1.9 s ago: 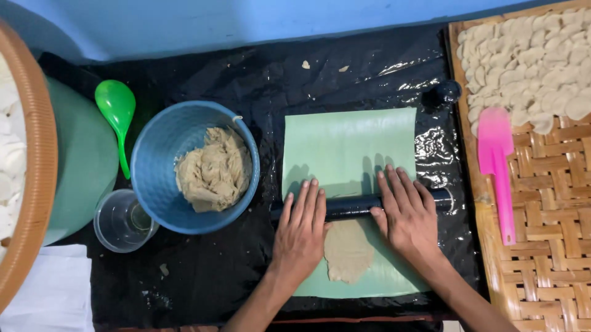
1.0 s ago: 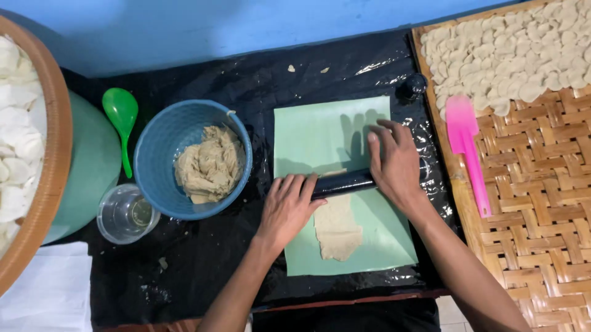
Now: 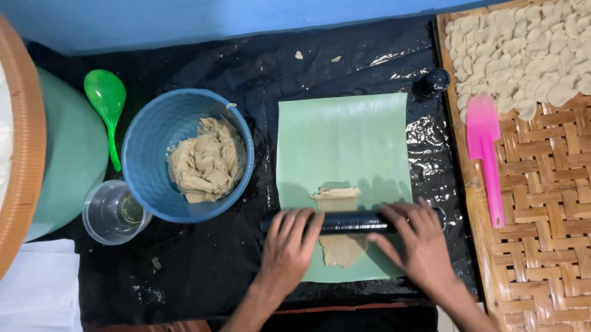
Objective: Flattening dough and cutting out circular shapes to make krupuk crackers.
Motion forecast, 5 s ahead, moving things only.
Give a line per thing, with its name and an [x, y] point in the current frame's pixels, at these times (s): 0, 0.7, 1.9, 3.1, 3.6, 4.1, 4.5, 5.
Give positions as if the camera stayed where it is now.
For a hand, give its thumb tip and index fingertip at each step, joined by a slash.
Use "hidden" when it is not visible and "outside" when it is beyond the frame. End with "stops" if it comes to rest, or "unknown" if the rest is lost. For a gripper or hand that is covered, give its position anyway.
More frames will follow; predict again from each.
black rolling pin: [353, 222] [352, 194] [353, 184] [353, 170] [353, 202] [347, 183] [347, 208] [349, 165]
flattened dough strip: [340, 227] [343, 224] [346, 231] [344, 204] [344, 209] [342, 211] [339, 214] [344, 210]
left hand: [310, 234]/[317, 210] [323, 212]/[314, 179] [329, 205]/[324, 174] [333, 142]/[307, 106] [340, 212]/[315, 177] [335, 168]/[311, 134] [322, 226]/[311, 197] [332, 156]/[308, 124]
right hand: [373, 235]/[384, 205] [371, 200]/[381, 166] [382, 153]/[383, 139] [367, 124]/[379, 91] [369, 201]/[384, 166] [360, 161]/[373, 126] [359, 216]/[377, 180] [355, 156]/[364, 122]

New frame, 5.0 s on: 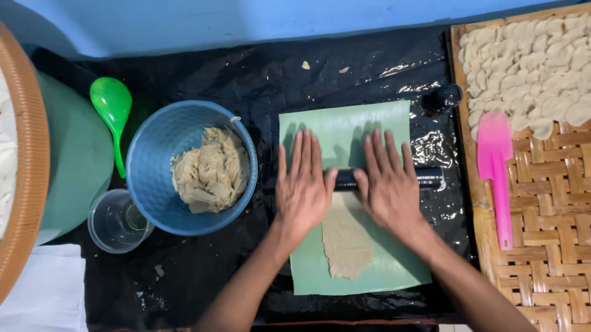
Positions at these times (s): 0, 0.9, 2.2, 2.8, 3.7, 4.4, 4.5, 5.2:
black rolling pin: [353, 180] [351, 186] [349, 155] [351, 158] [354, 175] [351, 163] [352, 169] [350, 211]
light green sheet mat: [351, 198] [353, 224] [350, 227] [354, 227] [352, 186] [352, 186] [352, 186] [345, 177]
flattened dough strip: [345, 226] [342, 244] [341, 231] [343, 229] [346, 192] [340, 189] [341, 190] [339, 185]
left hand: [335, 169]/[313, 136] [337, 202]/[332, 173] [339, 119]/[310, 84] [339, 176]/[333, 148] [339, 178]/[318, 144] [336, 140]/[316, 102] [337, 154]/[318, 116] [318, 218]/[324, 192]
right hand: [359, 171]/[369, 136] [360, 135]/[364, 127] [366, 117]/[371, 90] [362, 134]/[362, 129] [376, 165]/[394, 130] [370, 137]/[392, 101] [371, 152]/[393, 115] [368, 273]/[366, 256]

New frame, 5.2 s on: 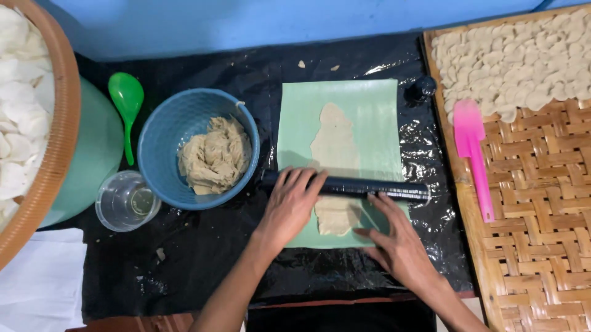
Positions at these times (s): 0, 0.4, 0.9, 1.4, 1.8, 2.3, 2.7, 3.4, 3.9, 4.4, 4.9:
black rolling pin: [345, 186] [345, 155] [347, 164] [347, 195] [352, 177] [344, 179] [344, 177] [345, 181] [344, 175] [343, 199] [350, 227]
light green sheet mat: [340, 164] [339, 146] [339, 146] [339, 146] [339, 146] [336, 122] [322, 122] stops
flattened dough strip: [335, 166] [334, 147] [336, 144] [329, 155] [337, 155] [330, 132] [325, 133] [326, 134] [327, 141] [325, 147] [329, 155]
left hand: [317, 195]/[322, 170] [331, 147]/[320, 121] [330, 153]/[313, 123] [324, 209]/[324, 175] [325, 201]/[322, 173] [323, 201]/[317, 174] [325, 195]/[320, 169] [325, 195]/[307, 160] [318, 145]/[297, 116] [316, 194]/[299, 166] [320, 250]/[308, 217]
right hand: [363, 247]/[361, 230] [351, 183]/[363, 153] [368, 153]/[381, 124] [379, 213]/[387, 183] [362, 241]/[365, 219] [363, 207]/[360, 195] [356, 165]/[362, 137] [364, 185]/[378, 156] [363, 155]/[372, 137] [374, 189]/[383, 159] [380, 243]/[392, 213]

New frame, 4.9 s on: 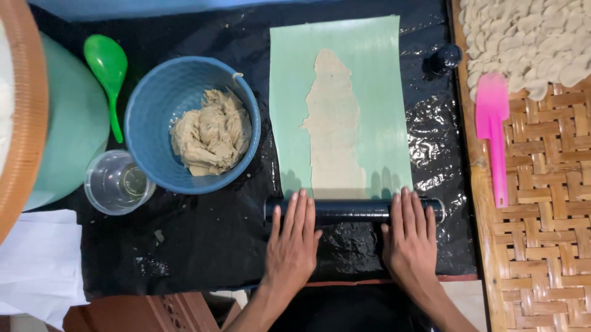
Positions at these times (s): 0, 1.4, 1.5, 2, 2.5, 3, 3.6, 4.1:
black rolling pin: [355, 210] [352, 227] stops
flattened dough strip: [334, 131] [313, 106] stops
pink spatula: [495, 132] [499, 132] [495, 133] [459, 157] [373, 178] [365, 170] [356, 178] [345, 168]
left hand: [321, 232]/[309, 198] [330, 227]/[290, 194] [327, 225]/[286, 193] [326, 218]/[282, 185] [324, 203]/[283, 170] [325, 201]/[285, 171] [324, 198]/[287, 176] [324, 198]/[284, 169]
right hand: [384, 225]/[399, 194] [485, 161]/[511, 157] [500, 162]/[522, 160] [471, 191]/[477, 175] [401, 193]/[382, 165] [393, 185]/[376, 159] [378, 188]/[367, 169] [369, 179]/[355, 155]

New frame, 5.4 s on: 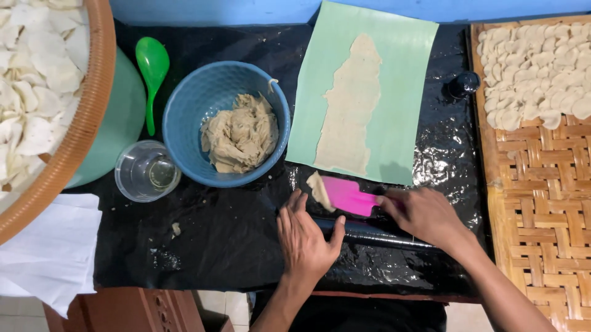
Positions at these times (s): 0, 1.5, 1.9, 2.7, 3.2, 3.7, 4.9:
black rolling pin: [366, 233] [366, 233] [366, 233] [380, 239] [379, 237] [378, 193] [384, 203]
light green sheet mat: [360, 93] [360, 93] [360, 93] [360, 93] [379, 105] [364, 116] [364, 116]
pink spatula: [366, 199] [422, 188] [421, 177] [504, 146] stops
small dough scrap: [319, 191] [370, 155] [383, 158] stops
left hand: [340, 217]/[304, 195] [342, 214]/[310, 193] [345, 219]/[319, 200] [350, 250]/[348, 216] [353, 246]/[358, 216] [352, 209]/[357, 177] [360, 217]/[361, 189]
right hand: [382, 200]/[385, 199] [439, 203]/[447, 200] [447, 203]/[448, 180] [502, 175]/[526, 159] [426, 207]/[405, 182] [417, 194]/[422, 175] [409, 219]/[432, 182]

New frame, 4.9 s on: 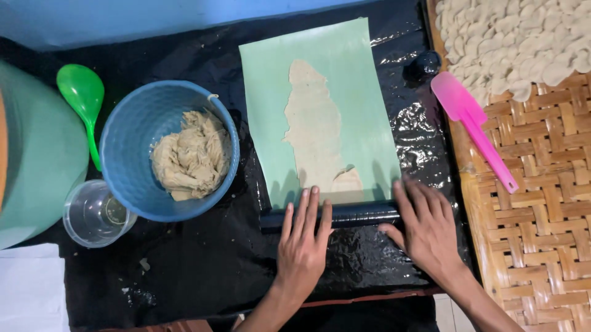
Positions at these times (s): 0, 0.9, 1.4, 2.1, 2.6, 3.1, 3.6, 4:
black rolling pin: [349, 215] [342, 167] [346, 175] [351, 244] [343, 211] [346, 176] [350, 157] [363, 173]
light green sheet mat: [321, 122] [321, 122] [321, 122] [316, 125] [323, 139] [323, 139] [323, 139] [333, 141]
flattened dough strip: [316, 136] [320, 137] [316, 129] [314, 141] [314, 155] [323, 153] [327, 153] [335, 158]
left hand: [330, 229]/[326, 200] [331, 148]/[305, 110] [334, 162]/[308, 126] [326, 257]/[333, 229] [313, 223]/[318, 199] [339, 168]/[318, 130] [345, 104]/[315, 59] [350, 154]/[337, 132]
right hand: [382, 222]/[401, 181] [370, 135]/[377, 104] [379, 151]/[388, 118] [398, 179]/[410, 165] [389, 210]/[404, 196] [369, 165]/[381, 133] [380, 105]/[390, 83] [396, 131]/[398, 128]

